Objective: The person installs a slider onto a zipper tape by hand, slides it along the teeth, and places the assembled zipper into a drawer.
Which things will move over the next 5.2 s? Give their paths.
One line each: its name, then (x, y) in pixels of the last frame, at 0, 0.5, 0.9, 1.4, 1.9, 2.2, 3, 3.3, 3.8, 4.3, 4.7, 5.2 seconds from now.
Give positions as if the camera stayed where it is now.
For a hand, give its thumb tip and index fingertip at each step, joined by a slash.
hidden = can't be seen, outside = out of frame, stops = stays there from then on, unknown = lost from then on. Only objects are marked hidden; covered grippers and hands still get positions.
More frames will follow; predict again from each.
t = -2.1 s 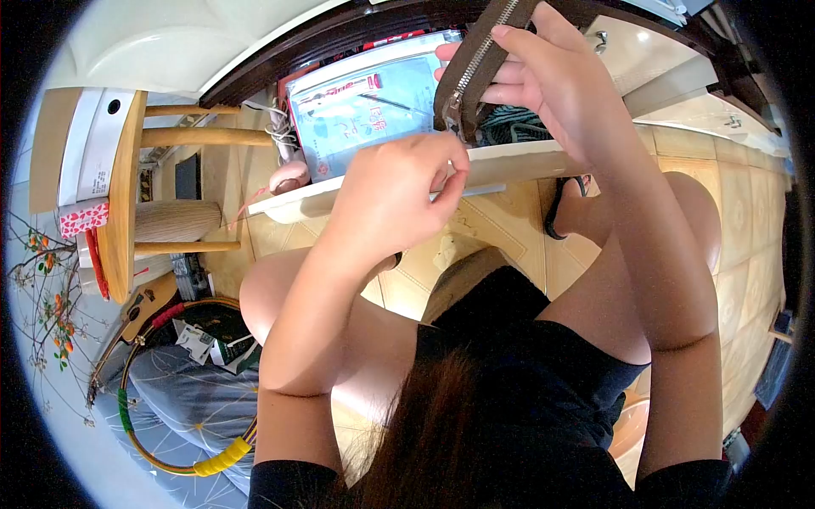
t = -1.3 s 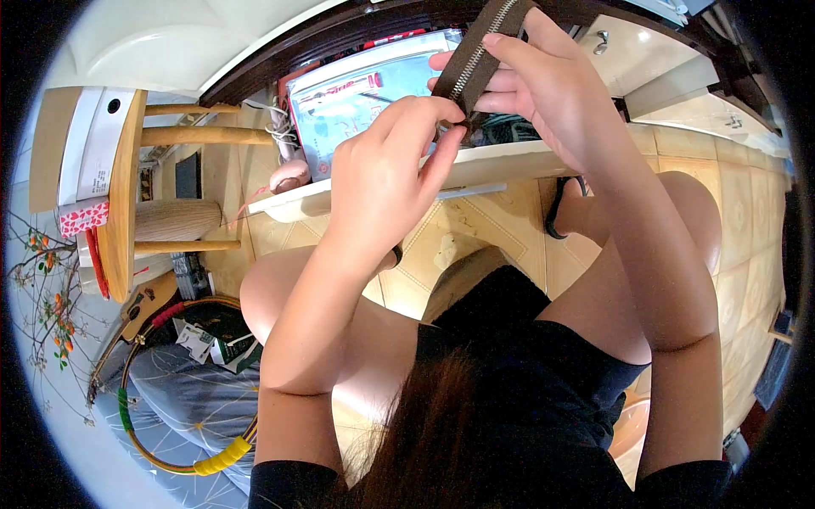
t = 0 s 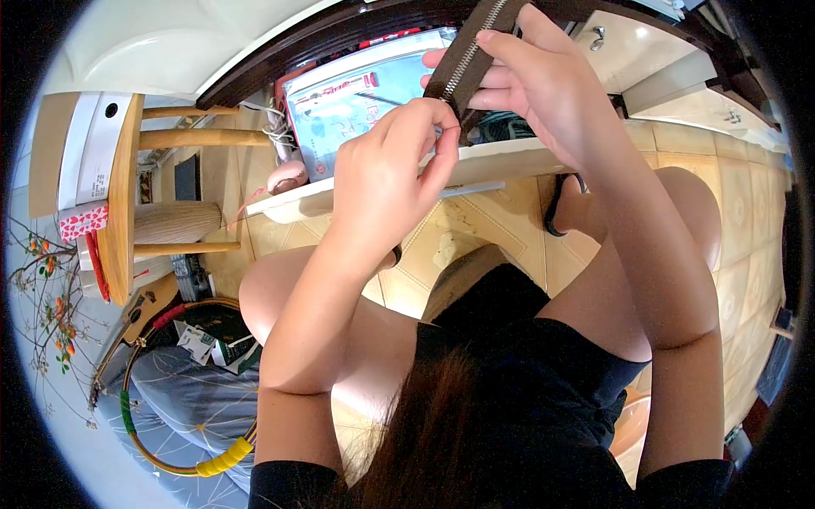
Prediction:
brown zipper with metal teeth and slider: (471, 47) (478, 43) (473, 48) (472, 49) (474, 48) (476, 47) (468, 50) (458, 48) (457, 44) (453, 45) (454, 44) (466, 48)
left hand: (445, 135)/(444, 122) (467, 173)/(464, 163) (452, 142)/(439, 140) (437, 121)/(432, 111) (439, 125)/(434, 117) (443, 129)/(438, 118) (450, 135)/(433, 129) (451, 125)/(429, 109) (440, 120)/(430, 113) (438, 124)/(429, 117) (433, 122)/(427, 117) (440, 151)/(438, 156)
right hand: (489, 26)/(469, 11) (502, 15)/(485, 3) (501, 16)/(481, 2) (496, 23)/(472, 10) (491, 24)/(474, 14) (498, 23)/(477, 9) (481, 32)/(462, 19) (459, 47)/(449, 37) (448, 50)/(438, 34) (453, 54)/(438, 27) (448, 50)/(437, 32) (480, 12)/outside

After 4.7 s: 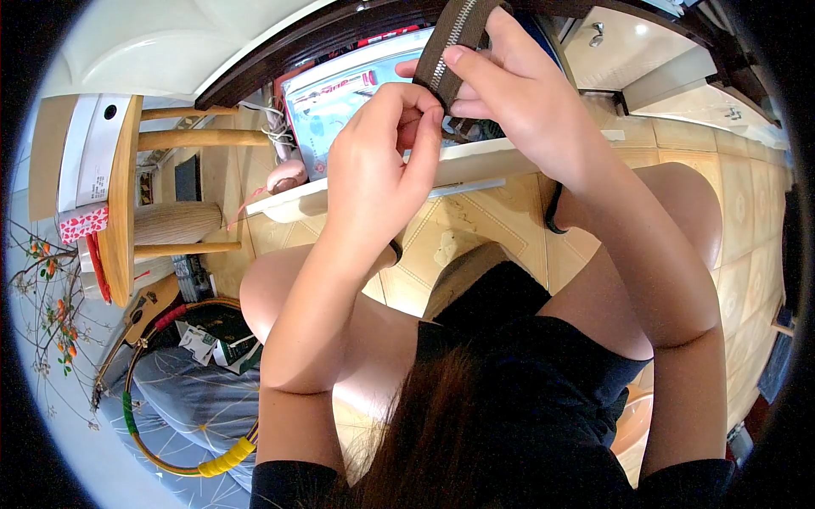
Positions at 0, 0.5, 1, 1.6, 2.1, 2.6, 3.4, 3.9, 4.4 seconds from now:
brown zipper with metal teeth and slider: (451, 41) (463, 44) (472, 49) (453, 51) (467, 38) (436, 49) (506, 49) (482, 47) (478, 68)
left hand: (432, 119)/(426, 114) (439, 148)/(436, 153) (436, 115)/(430, 99) (442, 113)/(455, 120) (408, 136)/(400, 136) (438, 103)/(433, 117) (466, 157)/(459, 168) (473, 129)/(462, 108) (450, 134)/(463, 117)
right hand: (445, 47)/(434, 28) (477, 8)/outside (488, 6)/(468, 7) (454, 36)/(420, 42) (466, 8)/(431, 17) (441, 43)/(405, 48) outside outside (462, 69)/outside

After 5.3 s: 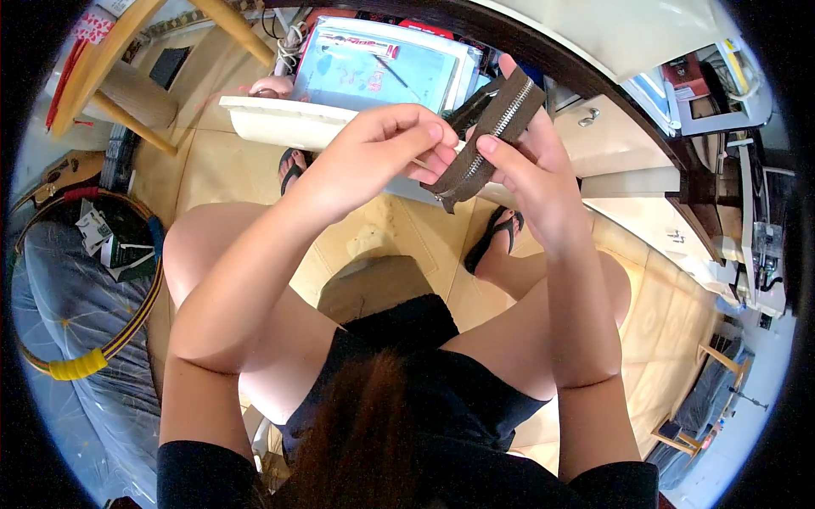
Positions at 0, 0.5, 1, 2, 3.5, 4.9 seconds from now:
brown zipper with metal teeth and slider: (499, 126) (494, 132) (489, 124) (482, 102) (493, 112) (491, 117)
left hand: (438, 119)/(453, 143) (453, 144)/(462, 163) (443, 136)/(445, 142) (439, 136)/(440, 118) (439, 169)/(429, 163) (401, 190)/(393, 183)
right hand: (485, 137)/(503, 69) (479, 142)/(499, 68) (494, 135)/(495, 70) (480, 125)/(493, 60) (491, 119)/(505, 67) (504, 116)/(506, 72)

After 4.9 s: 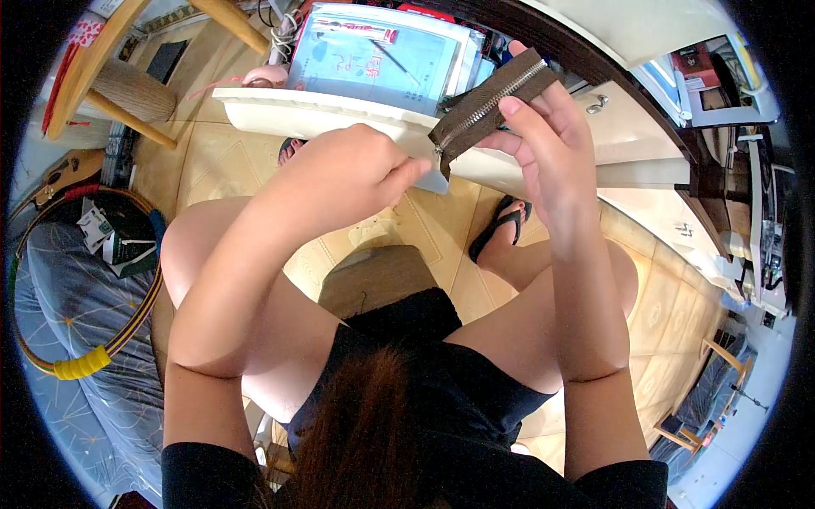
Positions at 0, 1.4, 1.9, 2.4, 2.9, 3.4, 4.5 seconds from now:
brown zipper with metal teeth and slider: (493, 102) (488, 91) (479, 82) (472, 92) (473, 84) (472, 84) (484, 91)
left hand: (397, 180)/(388, 173) (427, 148)/(414, 145) (443, 132)/(436, 119) (417, 176)/(407, 167) (437, 133)/(432, 111) (428, 135)/(427, 125) (453, 135)/(460, 106)
right hand: (506, 101)/(509, 53) (503, 92)/(501, 49) (464, 107)/(472, 58) (512, 77)/(482, 51) (506, 85)/(476, 53) (507, 85)/(475, 64) (487, 109)/(472, 73)

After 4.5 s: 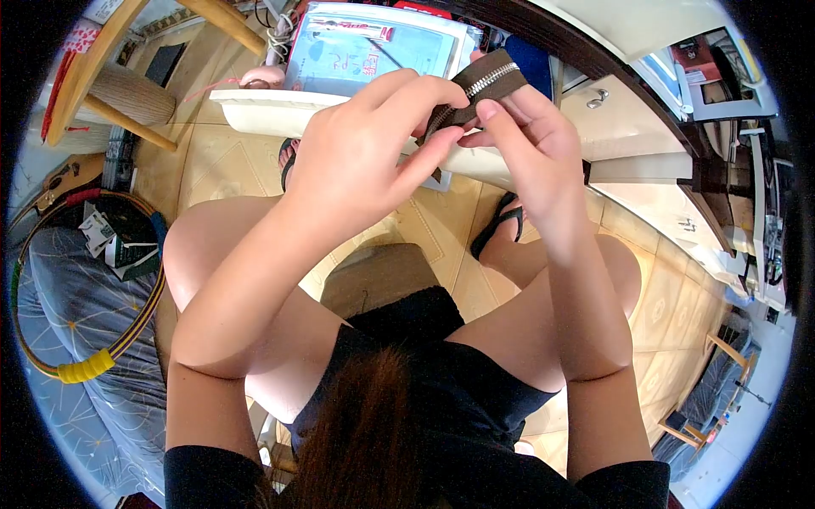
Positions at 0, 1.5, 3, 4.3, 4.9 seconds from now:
brown zipper with metal teeth and slider: (479, 87) (476, 80) (484, 91) (469, 109) (468, 106)
left hand: (448, 132)/(454, 102) (443, 140)/(430, 114) (429, 133)/(432, 107) (432, 99)/(433, 92) (423, 93)/(422, 98)
right hand: (482, 105)/(467, 69) (511, 75)/(476, 89) (545, 72)/(509, 78) (477, 119)/(459, 87) (473, 122)/(462, 92)

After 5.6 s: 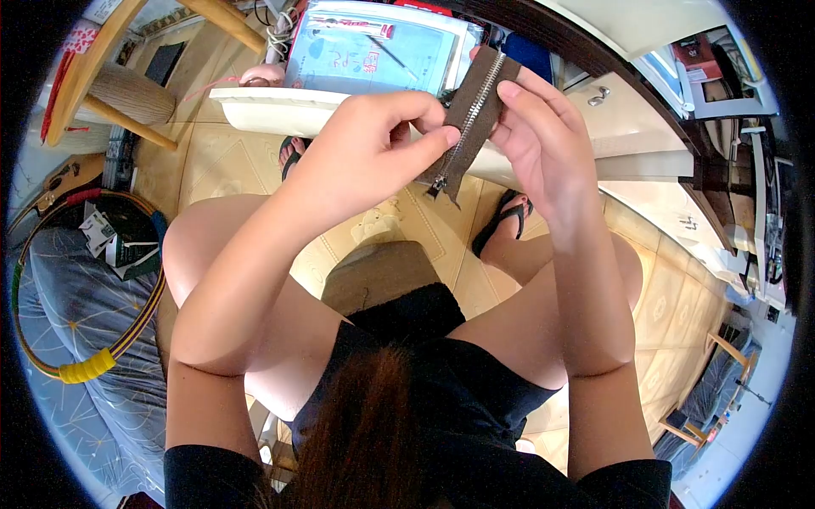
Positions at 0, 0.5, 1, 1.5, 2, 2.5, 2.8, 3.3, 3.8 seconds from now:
brown zipper with metal teeth and slider: (476, 108) (464, 112) (478, 105) (476, 103) (480, 103) (490, 99) (495, 98) (489, 97) (474, 91)
left hand: (449, 137)/(434, 147) (440, 111)/(443, 123) (445, 122)/(442, 115) (447, 137)/(447, 107) (437, 121)/(435, 111) (432, 145)/(427, 136) (408, 177)/(395, 175) (445, 139)/(438, 127) (443, 130)/(447, 117)
right hand: (509, 81)/(480, 65) (472, 103)/(451, 89) (492, 93)/(468, 72) (488, 90)/(469, 76) (494, 92)/(472, 73) (510, 83)/(487, 66) (517, 81)/(497, 68) (511, 87)/(502, 92) (490, 96)/(484, 110)

